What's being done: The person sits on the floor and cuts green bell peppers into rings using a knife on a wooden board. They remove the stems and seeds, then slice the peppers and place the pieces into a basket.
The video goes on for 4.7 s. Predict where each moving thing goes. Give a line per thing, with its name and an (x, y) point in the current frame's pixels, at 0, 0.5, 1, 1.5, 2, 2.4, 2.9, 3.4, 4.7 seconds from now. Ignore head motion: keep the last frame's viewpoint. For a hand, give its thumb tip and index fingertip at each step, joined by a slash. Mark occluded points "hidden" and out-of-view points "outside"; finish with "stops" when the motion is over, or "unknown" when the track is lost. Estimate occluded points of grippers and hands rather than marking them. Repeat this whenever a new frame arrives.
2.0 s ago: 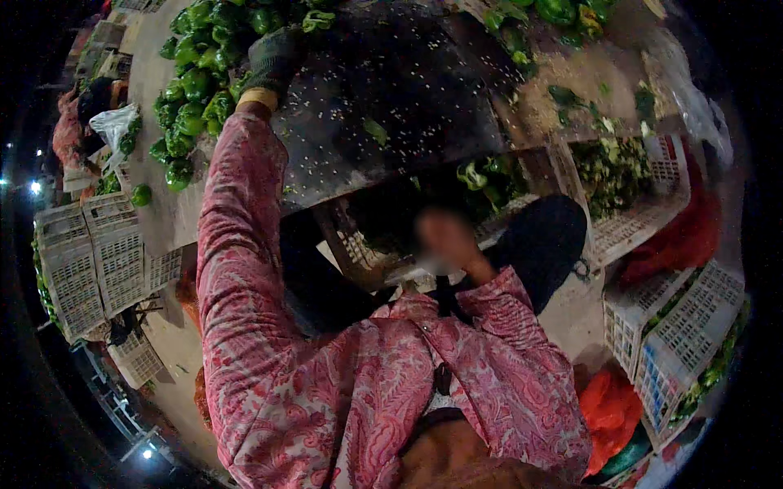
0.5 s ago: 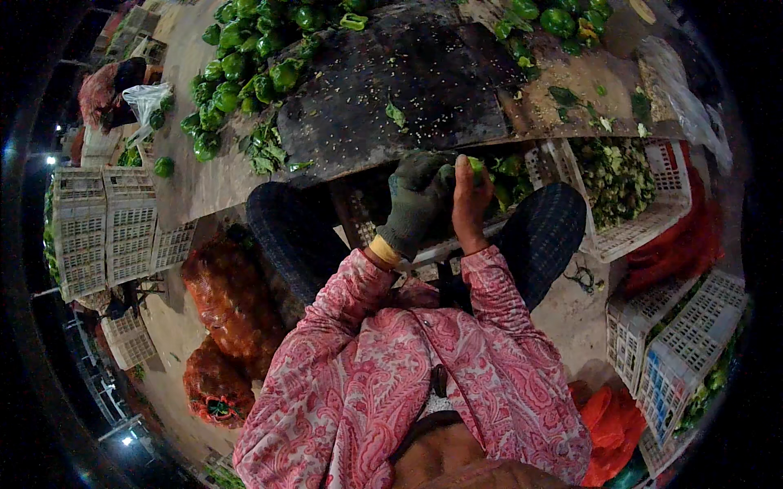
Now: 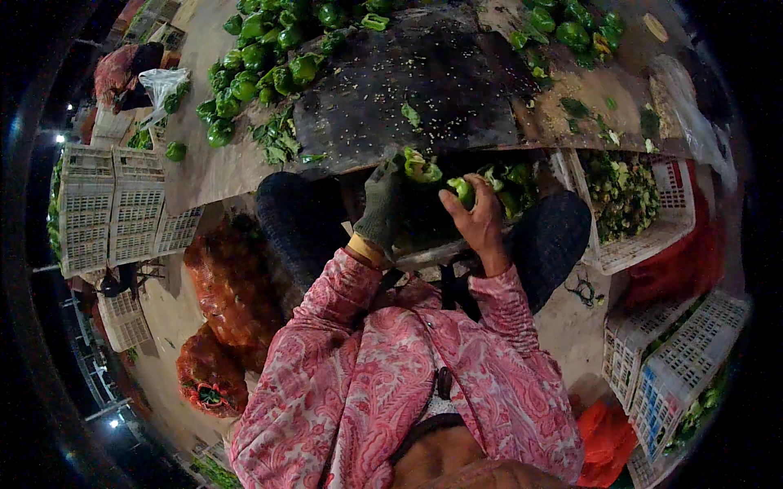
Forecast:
green bell pepper half: (460, 191) (455, 200) (446, 205) (457, 228) (445, 209) (446, 205) (436, 212) (437, 189) (429, 214)
left hand: (419, 168)/(419, 154) (449, 202)/(458, 176) (451, 215)/(452, 199) (439, 225)/(453, 222) (431, 206)/(441, 202) (444, 205)/(447, 200) (417, 198)/(428, 208) (445, 205)/(444, 184) (425, 237)/(430, 218)
right hand: (443, 195)/(466, 173) (453, 215)/(463, 174) (448, 221)/(455, 196) (463, 192)/(459, 197) (451, 198)/(449, 182) (457, 199)/(453, 186) (448, 196)/(431, 193) (446, 185)/(443, 178) (443, 206)/(435, 202)

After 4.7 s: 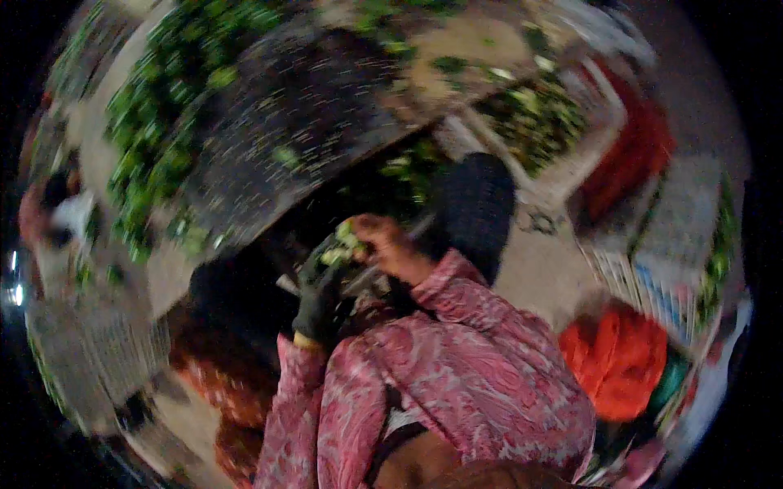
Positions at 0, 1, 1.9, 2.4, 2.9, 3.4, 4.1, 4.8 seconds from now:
green bell pepper half: hidden (159, 168) (347, 167) (353, 176) (342, 188) (339, 206) hidden hidden
green bell pepper half: (183, 145) (183, 145) (183, 145) (183, 145) (183, 145) (183, 145) (183, 142) (317, 183)
left hand: (351, 267)/(347, 248) (174, 158)/(159, 155) (345, 205)/(331, 168) (363, 221)/(349, 190) (348, 205)/(351, 194) (342, 216)/(348, 208) (215, 146)/(192, 135) (294, 181)/(303, 163)
right hand: (356, 228)/(347, 227) (536, 128)/(501, 116) (367, 182)/(354, 176) (371, 190)/(355, 182) (362, 203)/(357, 191) (351, 222)/(353, 205) (552, 131)/(514, 118) (346, 163)/(332, 163)

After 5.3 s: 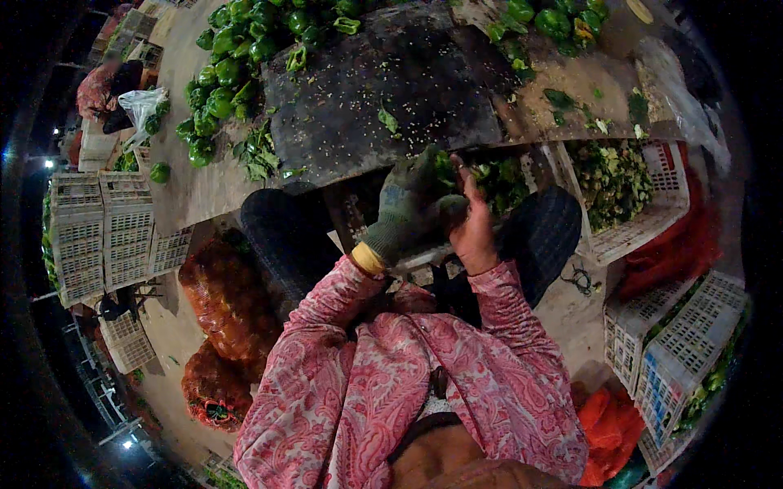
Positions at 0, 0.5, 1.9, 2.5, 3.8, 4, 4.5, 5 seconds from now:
green bell pepper half: (445, 169) (459, 189) (444, 196) (434, 195) (432, 243) (404, 205) (561, 164) hidden
small green bell pepper: hidden hidden hidden hidden hidden hidden (305, 34) (350, 64)
left hand: (453, 197)/(436, 156) (448, 222)/(451, 179) (445, 212)/(445, 189) (441, 197)/(444, 203) (417, 231)/(443, 234) (381, 198)/(411, 197) (372, 113)/(374, 105) (355, 53)/(335, 41)
right hand: (475, 175)/(453, 158) (445, 191)/(452, 168) (452, 190)/(446, 190) (445, 189)/(450, 183) (451, 210)/(452, 191) (445, 193)/(448, 176) (571, 173)/(562, 155) (548, 153)/(535, 142)

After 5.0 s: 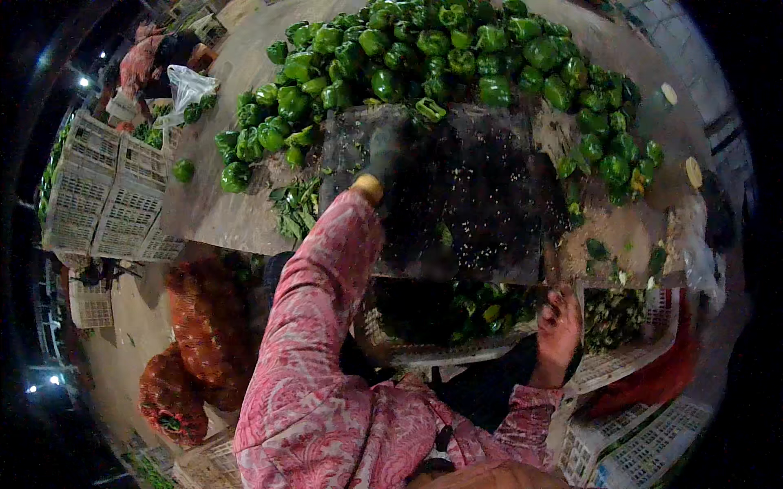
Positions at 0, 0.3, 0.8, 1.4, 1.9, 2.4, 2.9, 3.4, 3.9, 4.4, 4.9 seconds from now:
dark cleaver knife: (548, 196) (548, 196) (548, 196) (548, 196) (546, 205) (540, 255) (500, 246) (539, 228) (536, 229) (529, 235) (520, 228)
small green bell pepper: (438, 172) (462, 214) (490, 324) (476, 271) (469, 240) (475, 233) (472, 232) (501, 228) (417, 219) stops
left hand: (428, 142)/(411, 118) (459, 231)/(458, 183) (481, 332)/(484, 290) (470, 278)/(471, 247) (470, 255)/(462, 219) (473, 248)/(467, 218) (468, 248)/(460, 221) (482, 236)/(500, 203) (395, 185)/(393, 156) (402, 82)/(370, 66) (457, 163)/(449, 134)
right hand: (572, 300)/(564, 286) (497, 259)/(491, 243) (486, 323)/(496, 296) (526, 272)/(543, 252) (550, 257)/(562, 234) (523, 326)/(529, 301) (508, 303)/(515, 284) (539, 291)/(538, 282) (534, 295)/(536, 279) (514, 316)/(518, 299) (490, 301)/(492, 287)

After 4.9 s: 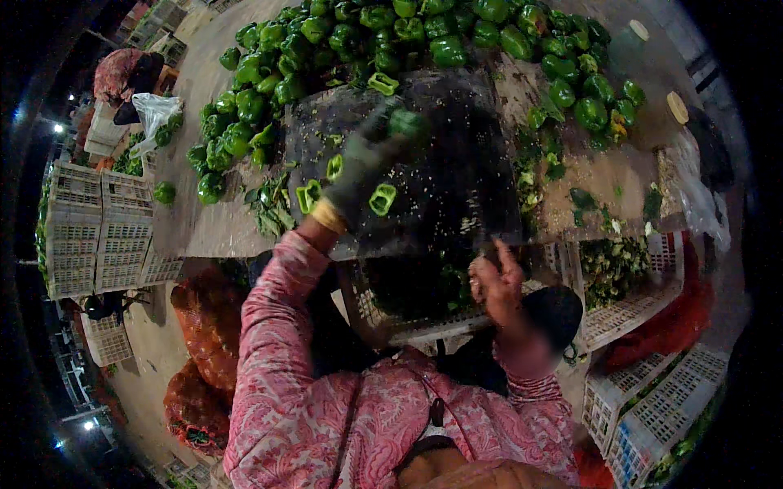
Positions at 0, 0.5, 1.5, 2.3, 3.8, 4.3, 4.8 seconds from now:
dark cleaver knife: (492, 189) (503, 202) (468, 173) (529, 194) (505, 202) (505, 200) (466, 169)
large green bell pepper: (406, 123) (458, 187) (457, 193) (419, 199) (316, 169) stops
left hand: (410, 134)/(400, 106) (455, 200)/(439, 166) (464, 207)/(444, 174) (503, 205)/(509, 180) (450, 190)/(437, 155) (454, 198)/(431, 153) (433, 197)/(420, 157)
right hand: (474, 269)/(475, 254) (507, 281)/(508, 267) (481, 244)/(486, 227) (536, 264)/(542, 247) (514, 286)/(517, 259) (507, 285)/(512, 258) (501, 246)/(498, 228)

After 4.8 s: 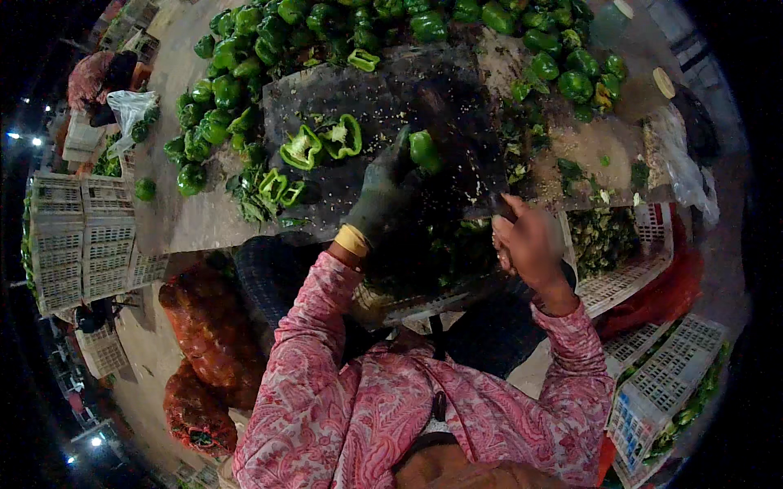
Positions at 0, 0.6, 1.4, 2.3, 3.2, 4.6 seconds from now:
dark cleaver knife: (459, 141) (476, 143) (516, 144) (587, 169) (487, 170) (494, 163)
green bell pepper: (425, 152) (432, 141) (369, 173) stops
green bell pepper: hidden hidden hidden (550, 45) (415, 140) (383, 128)
left hand: (423, 172)/(408, 132) (446, 163)/(429, 128) (466, 164)/(487, 128) (544, 77)/(544, 56) (421, 152)/(407, 134) (409, 159)/(420, 122)
right hand: (496, 218)/(492, 200) (508, 223)/(504, 203) (523, 223)/(516, 205) (573, 236)/(568, 223) (494, 248)/(485, 227) (511, 224)/(502, 212)

